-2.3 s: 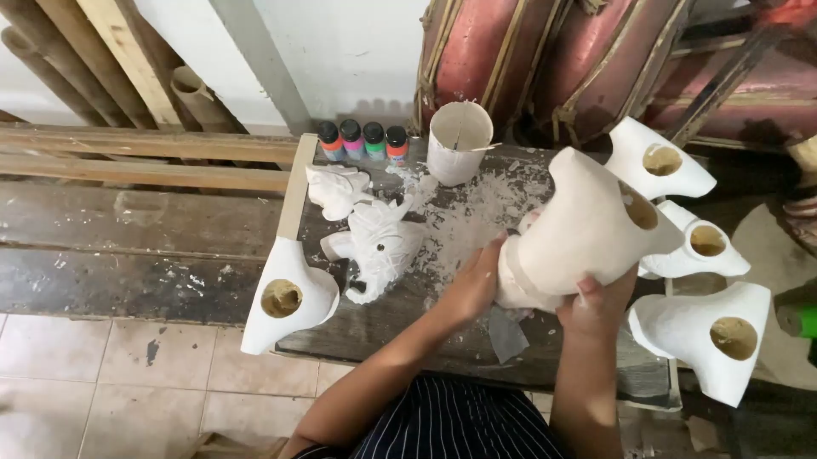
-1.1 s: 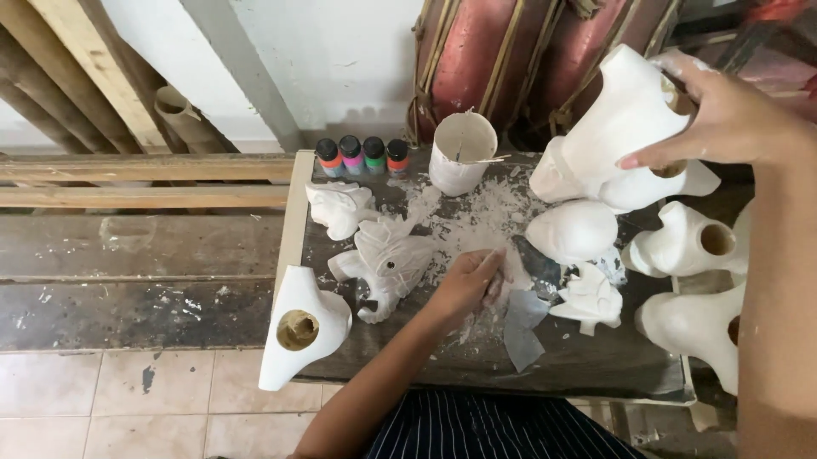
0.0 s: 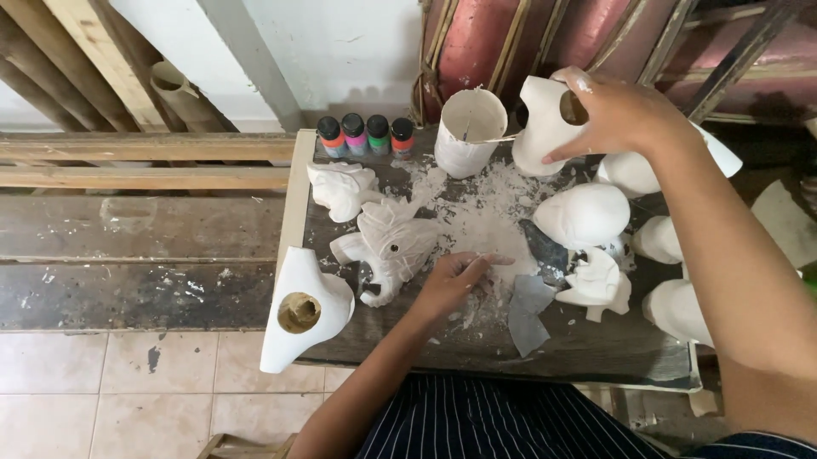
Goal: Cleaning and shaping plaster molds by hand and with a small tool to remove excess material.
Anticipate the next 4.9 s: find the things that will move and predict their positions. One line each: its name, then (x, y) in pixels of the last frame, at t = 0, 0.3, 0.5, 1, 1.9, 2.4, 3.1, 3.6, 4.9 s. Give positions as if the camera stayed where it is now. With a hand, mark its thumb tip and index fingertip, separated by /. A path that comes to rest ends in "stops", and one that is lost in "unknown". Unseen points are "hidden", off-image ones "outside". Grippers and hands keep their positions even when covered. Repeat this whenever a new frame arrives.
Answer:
white plaster puppet torso with tapered beige base: (549, 125) (551, 127) (592, 107) (624, 134) (521, 260) (552, 274) (485, 257) (453, 280) (505, 283)
small worn piece of sandpaper: hidden hidden hidden hidden hidden hidden hidden (503, 284) (554, 276)
left hand: (491, 254)/(509, 261) (495, 262)/(511, 268) (484, 256)/(504, 265) (582, 291)/(513, 189) (426, 155)/(484, 197) (473, 177)/(468, 145) (465, 235)/(446, 220) (430, 255)/(428, 245) (499, 272)/(497, 243)
right hand: (548, 166)/(557, 82) (548, 169)/(570, 87) (593, 140)/(621, 63) (692, 127)/(651, 66) (568, 235)/(511, 249) (613, 280)/(580, 253) (544, 305)/(565, 267) (498, 304)/(495, 272) (551, 312)/(532, 251)

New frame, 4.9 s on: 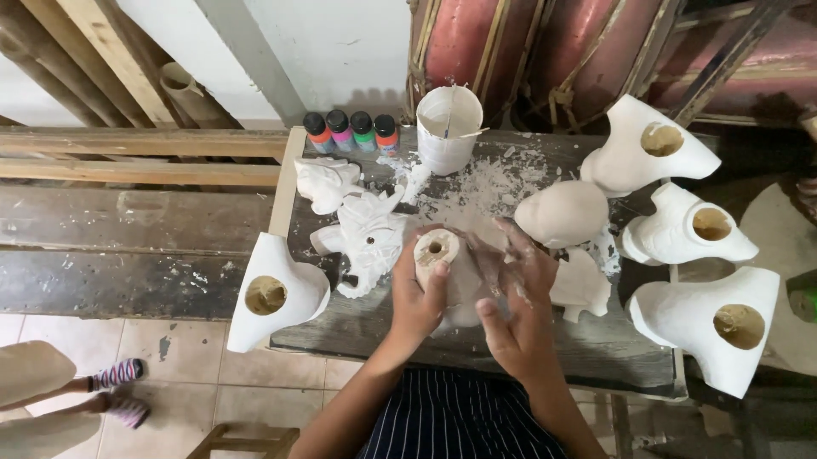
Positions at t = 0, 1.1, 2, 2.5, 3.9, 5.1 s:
white plaster puppet torso with tapered beige base: (454, 274) (469, 255) (463, 241) (467, 247) (472, 252) (458, 266)
small worn piece of sandpaper: (493, 265) (508, 263) (482, 265) (482, 273) (502, 254) (486, 230)
left hand: (445, 261)/(452, 235) (473, 250)/(461, 212) (450, 228)/(455, 210) (453, 232)/(459, 216) (464, 258)/(475, 222) (415, 232)/(463, 217)
right hand: (483, 299)/(477, 241) (506, 281)/(511, 240) (474, 297)/(473, 271) (482, 294)/(486, 278) (505, 277)/(503, 249) (525, 280)/(512, 268)

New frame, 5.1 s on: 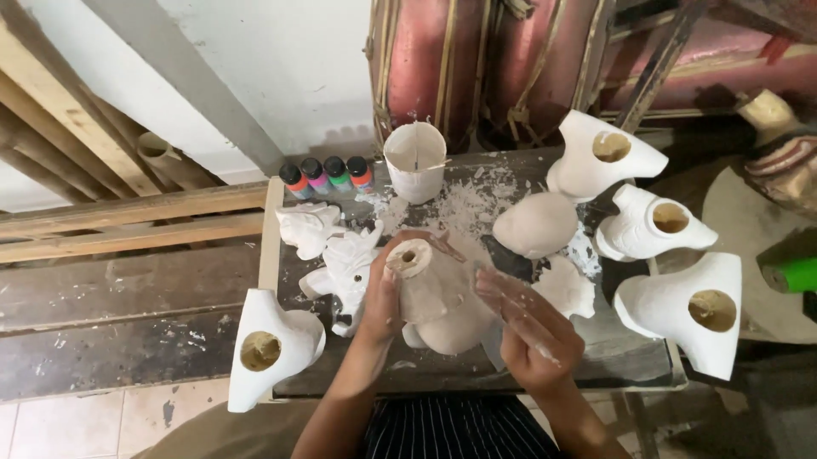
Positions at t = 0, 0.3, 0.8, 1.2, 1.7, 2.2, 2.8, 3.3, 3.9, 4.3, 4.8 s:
white plaster puppet torso with tapered beige base: (439, 297) (454, 313) (444, 314) (452, 330) (457, 328) (458, 331) (465, 331) (462, 301) (461, 279) (471, 285) (458, 285)
small worn piece of sandpaper: (462, 259) (484, 272) (482, 283) (488, 302) (491, 309) (492, 308) (502, 305) (489, 293) (481, 300) (498, 273) (484, 295)
left hand: (394, 271)/(440, 248) (427, 285)/(468, 268) (411, 284)/(454, 269) (427, 299)/(472, 278) (441, 302)/(479, 273) (443, 301)/(484, 285) (458, 291)/(491, 282) (463, 281)/(472, 254) (457, 263)/(452, 234) (471, 270)/(470, 234) (444, 252)/(451, 230)
right hand: (505, 302)/(490, 293) (501, 306)/(479, 295) (490, 338)/(478, 324) (503, 353)/(491, 336) (507, 343)/(505, 336) (507, 336)/(507, 331) (512, 323)/(515, 325) (496, 316)/(497, 313) (480, 317)/(480, 309) (489, 288)/(484, 285) (489, 319)/(488, 310)

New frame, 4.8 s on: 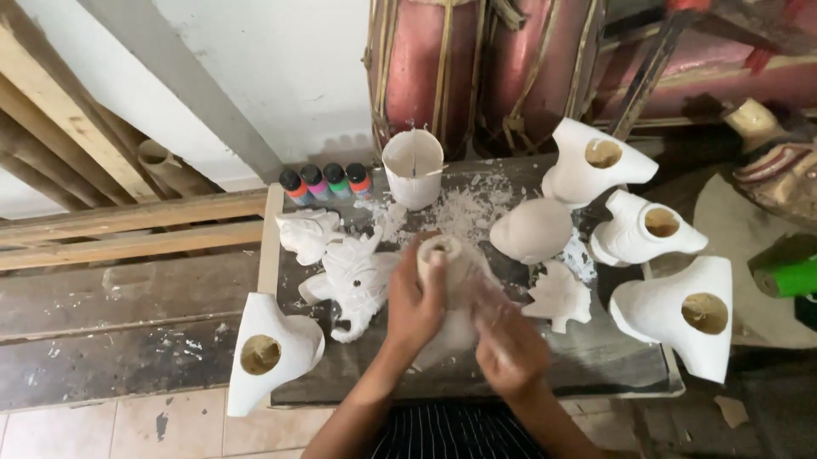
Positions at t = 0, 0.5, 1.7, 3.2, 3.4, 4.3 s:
white plaster puppet torso with tapered beige base: (454, 288) (464, 295) (456, 283) (470, 299) (471, 304) (486, 285)
small worn piece of sandpaper: (480, 297) (487, 277) (478, 299) (525, 303) (555, 296) (511, 244)
left hand: (440, 256)/(445, 235) (460, 271)/(469, 255) (445, 261)/(458, 252) (494, 302)/(459, 240) (488, 320)/(462, 238) (515, 299)/(493, 225)
right hand: (486, 321)/(484, 311) (489, 294)/(487, 283) (488, 315)/(480, 302) (538, 318)/(512, 284) (559, 315)/(549, 297) (515, 276)/(508, 261)

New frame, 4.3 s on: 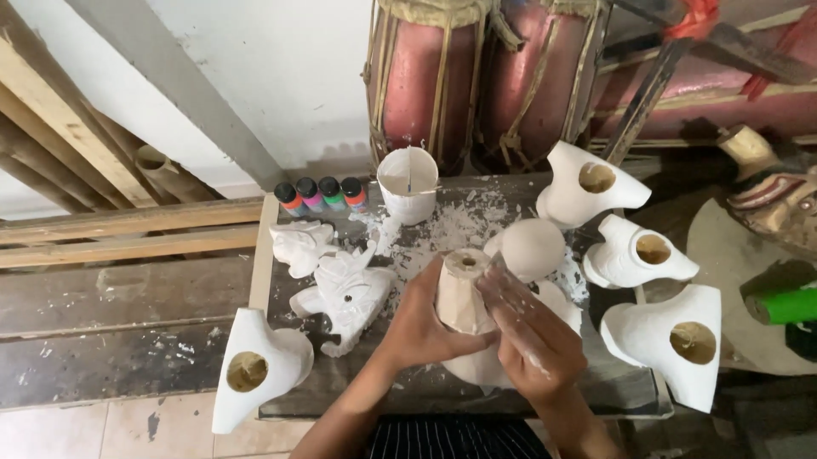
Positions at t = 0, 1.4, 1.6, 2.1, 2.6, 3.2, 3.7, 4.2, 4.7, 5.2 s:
white plaster puppet torso with tapered beige base: (470, 316) (464, 301) (461, 312) (450, 300) (456, 331) (444, 299) (443, 280) (442, 280) (453, 286) (451, 289)
small worn piece of sandpaper: (495, 278) (496, 282) (488, 294) (474, 323) (490, 311) (476, 304) (470, 286) (472, 281) (484, 273) (486, 310)
left hand: (499, 332)/(480, 255) (487, 328)/(454, 257) (486, 336)/(461, 277) (472, 334)/(443, 272) (477, 359)/(452, 293) (470, 326)/(433, 263) (472, 304)/(434, 244) (470, 305)/(432, 243) (488, 302)/(448, 254) (487, 306)/(440, 264)
right hand: (498, 310)/(492, 296) (490, 296)/(480, 288) (493, 312)/(481, 295) (474, 343)/(469, 331) (480, 335)/(487, 330) (468, 328)/(477, 314) (473, 315)/(476, 294) (473, 306)/(473, 284) (483, 300)/(491, 287) (489, 329)/(489, 316)

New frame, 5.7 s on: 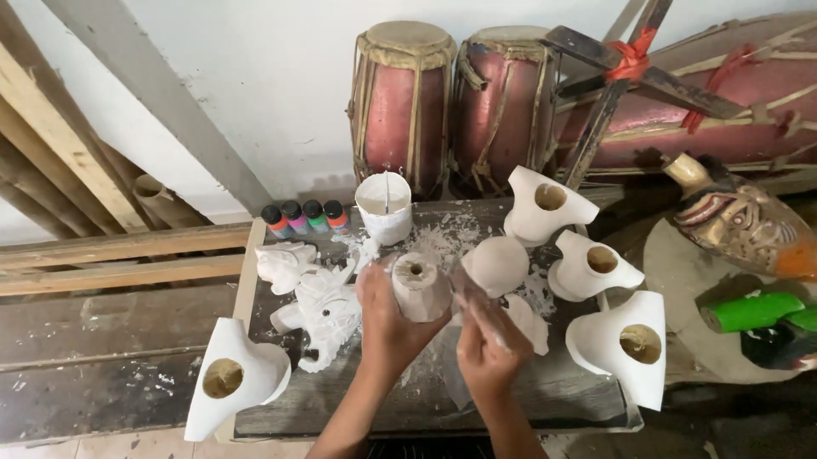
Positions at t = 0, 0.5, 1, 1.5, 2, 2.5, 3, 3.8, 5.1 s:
white plaster puppet torso with tapered beige base: (423, 291) (409, 278) (405, 303) (420, 294) (444, 285) (459, 278) (501, 272) (437, 200) (440, 198)
small worn piece of sandpaper: (465, 284) (433, 311) (496, 315) hidden hidden hidden hidden hidden (423, 289)
left hand: (453, 306)/(404, 257) (430, 299)/(388, 248) (406, 289)/(361, 232) (401, 270)/(367, 255) (370, 243)/(398, 258) (425, 279)/(412, 267) (411, 281)/(401, 312) (401, 314)/(398, 342) (383, 312)/(405, 300)
right hand: (469, 303)/(475, 296) (439, 326)/(438, 316) (497, 319)/(494, 300) (434, 350)/(472, 290) (496, 286)/(487, 277) (499, 292)/(510, 259) (541, 277)/(544, 240) (427, 220)/(458, 173) (420, 295)/(415, 256)

